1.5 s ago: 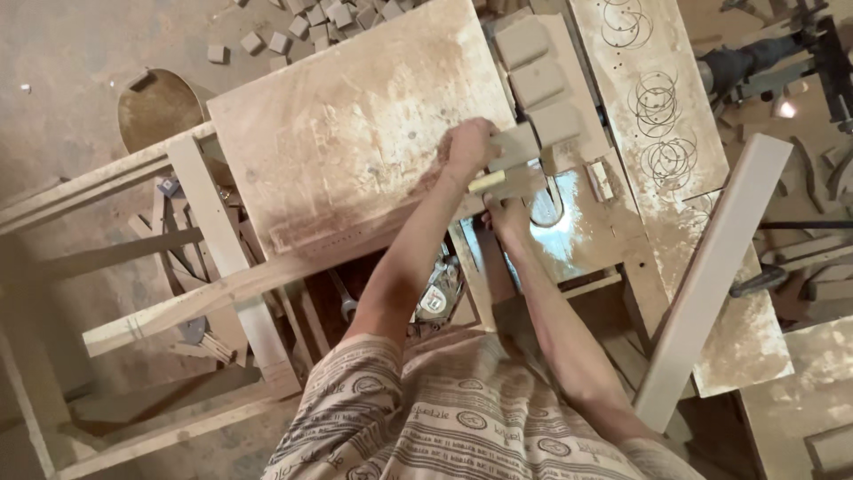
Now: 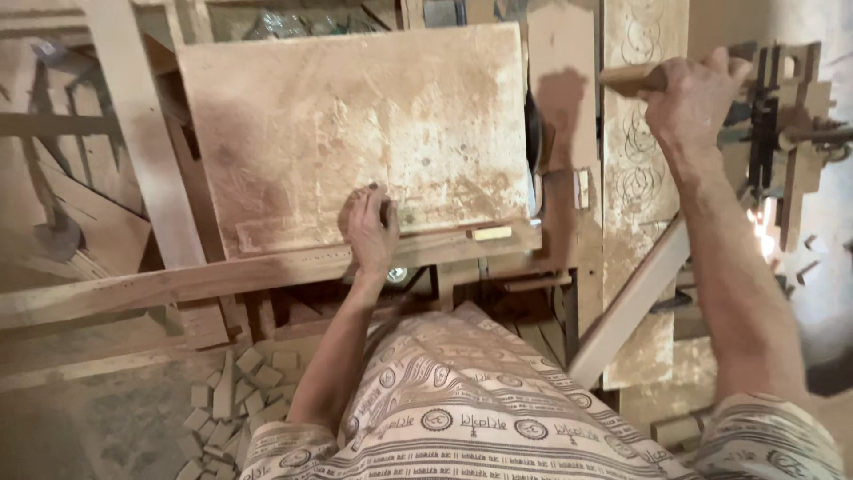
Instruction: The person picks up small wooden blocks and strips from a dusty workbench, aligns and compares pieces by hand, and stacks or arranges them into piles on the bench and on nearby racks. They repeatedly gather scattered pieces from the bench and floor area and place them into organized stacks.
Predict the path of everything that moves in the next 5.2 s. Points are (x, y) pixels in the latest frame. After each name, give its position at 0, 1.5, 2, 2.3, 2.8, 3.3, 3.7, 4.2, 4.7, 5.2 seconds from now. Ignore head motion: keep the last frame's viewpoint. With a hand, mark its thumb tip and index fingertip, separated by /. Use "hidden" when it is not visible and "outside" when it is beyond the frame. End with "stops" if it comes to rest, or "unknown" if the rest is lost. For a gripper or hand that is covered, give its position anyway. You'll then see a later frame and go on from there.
small wooden block: (637, 79) (517, 197) (519, 195) (524, 204) (517, 207) (517, 203) (516, 202) (515, 171) (515, 155) (514, 204)
sliding saw table with wooden fence: (357, 144) (358, 150) (358, 150) (358, 150) (358, 150) (369, 147) (369, 143) (362, 108) (363, 91) (361, 142)
left hand: (393, 203)/(382, 188) (483, 224)/(485, 209) (509, 196)/(499, 197) (514, 202)/(507, 185) (497, 211)/(500, 189) (500, 271)/(513, 205) (494, 263)/(511, 206) (486, 230)/(503, 169) (490, 220)/(509, 159) (511, 217)/(511, 188)
right hand: (643, 88)/(660, 78) (512, 213)/(533, 204) (508, 217)/(527, 206) (546, 210)/(551, 203) (539, 217)/(543, 206) (538, 219)/(541, 205) (537, 220)/(541, 205) (554, 226)/(564, 208) (578, 275)/(583, 265) (595, 274)/(633, 280)

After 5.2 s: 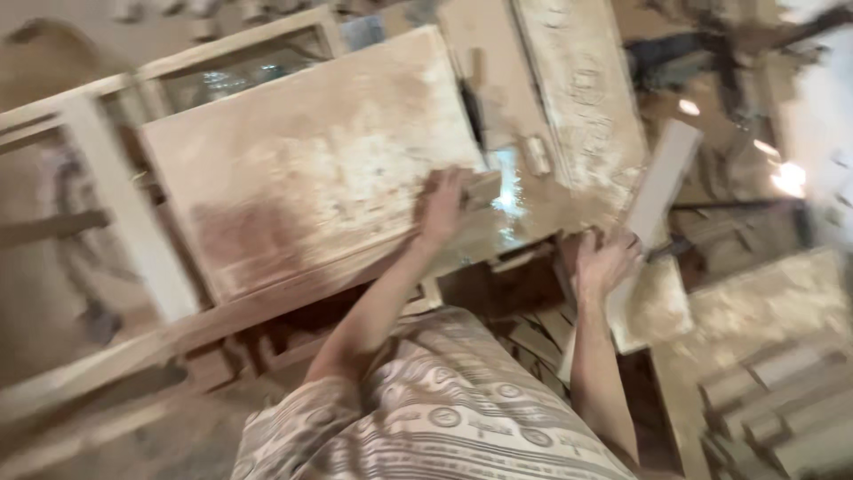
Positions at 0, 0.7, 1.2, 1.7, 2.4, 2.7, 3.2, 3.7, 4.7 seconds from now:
small wooden block: (477, 185) (360, 193) (356, 197) (359, 196) (340, 189) (341, 193) stops
long pale wooden plank: (634, 240) (641, 266) (591, 276) (593, 247) (641, 182) (644, 119) (661, 103) (643, 86) (625, 55)
left hand: (478, 199)/(470, 171) (361, 209)/(338, 183) (353, 211)/(333, 193) (356, 208)/(334, 190) (340, 201)/(323, 185) (339, 205)/(323, 189) (341, 206)/(325, 193) stops
right hand: (579, 235)/(618, 231) (604, 304)/(654, 287) (571, 301)/(616, 264) (571, 257)/(610, 218) (599, 192)/(645, 148) (594, 139)/(623, 83) (615, 126)/(652, 68) (603, 122)/(630, 65) (568, 78)/(606, 18)

